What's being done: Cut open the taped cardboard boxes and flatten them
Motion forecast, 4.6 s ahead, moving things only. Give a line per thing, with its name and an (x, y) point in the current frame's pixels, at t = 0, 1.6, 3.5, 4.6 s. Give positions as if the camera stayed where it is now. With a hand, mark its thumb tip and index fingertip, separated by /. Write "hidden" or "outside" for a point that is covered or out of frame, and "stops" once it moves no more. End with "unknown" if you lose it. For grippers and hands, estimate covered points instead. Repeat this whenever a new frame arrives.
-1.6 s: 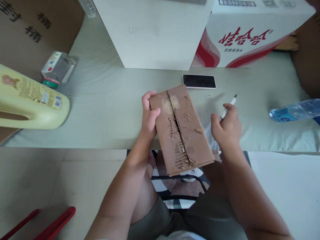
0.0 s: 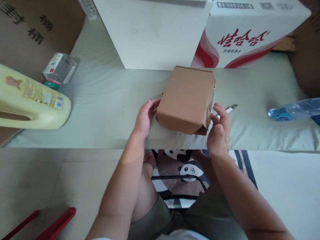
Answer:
small brown cardboard box: (186, 99) (182, 96) (180, 139) (181, 130)
left hand: (151, 99)/(161, 102) (149, 101)/(153, 96) unknown
right hand: (215, 124)/(212, 108) (208, 116)/(213, 108) (212, 128)/(213, 110) (212, 116)/(210, 120)

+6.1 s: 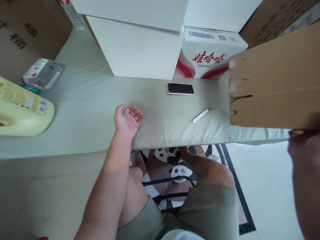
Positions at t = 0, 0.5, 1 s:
small brown cardboard box: (213, 78) (267, 41) hidden

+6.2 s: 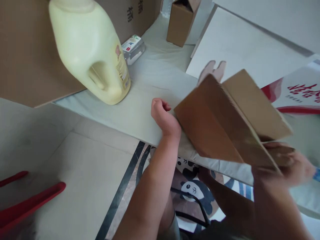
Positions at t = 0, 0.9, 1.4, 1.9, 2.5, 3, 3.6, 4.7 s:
brown cardboard box with yellowish tape: (227, 123) (262, 146) (277, 148) (266, 151) (262, 148) (256, 147) (262, 149) (259, 148)
right hand: (281, 150)/(269, 158) (293, 176)/outside (286, 172)/(293, 159) (298, 177)/(286, 163) (291, 173)/(283, 161) unknown

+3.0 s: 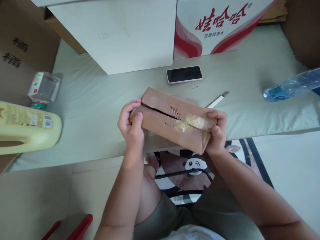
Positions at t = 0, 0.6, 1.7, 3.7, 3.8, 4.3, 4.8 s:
left hand: (140, 114)/(139, 106) (138, 115)/(140, 111) (138, 115)/(141, 112) (142, 114)/(144, 101) stops

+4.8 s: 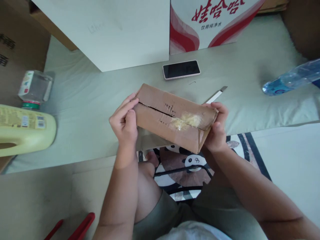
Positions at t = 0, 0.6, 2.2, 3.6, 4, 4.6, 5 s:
brown cardboard box with yellowish tape: (173, 118) (172, 117) (171, 124) (156, 122) (164, 109) (176, 88) (177, 86)
left hand: (131, 111)/(138, 100) (130, 109)/(136, 100) (129, 110)/(136, 102) (113, 106)/(120, 98) unknown
right hand: (213, 125)/(208, 106) (217, 120)/(206, 108) (217, 128)/(192, 116) (205, 117)/(182, 121) unknown

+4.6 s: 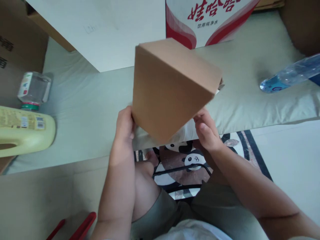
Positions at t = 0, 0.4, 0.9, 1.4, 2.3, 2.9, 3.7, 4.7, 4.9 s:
white utility knife: (220, 87) (220, 87) (220, 87) (220, 87) (220, 87) (220, 87) (207, 103) (229, 114) (226, 133)
brown cardboard box with yellowish tape: (173, 87) (173, 85) (173, 94) (153, 112) (154, 117) (154, 117) (160, 120) stops
left hand: (133, 105)/(133, 111) (144, 102)/(146, 114) (156, 121)/(156, 131) unknown
right hand: (201, 125)/(187, 118) (199, 122)/(192, 103) (203, 123)/(194, 106) (186, 139)/(177, 125) (183, 142)/(176, 127) (188, 135)/(180, 118) (204, 114)/(203, 106) (217, 124)/(203, 116) (202, 131)/(190, 134)

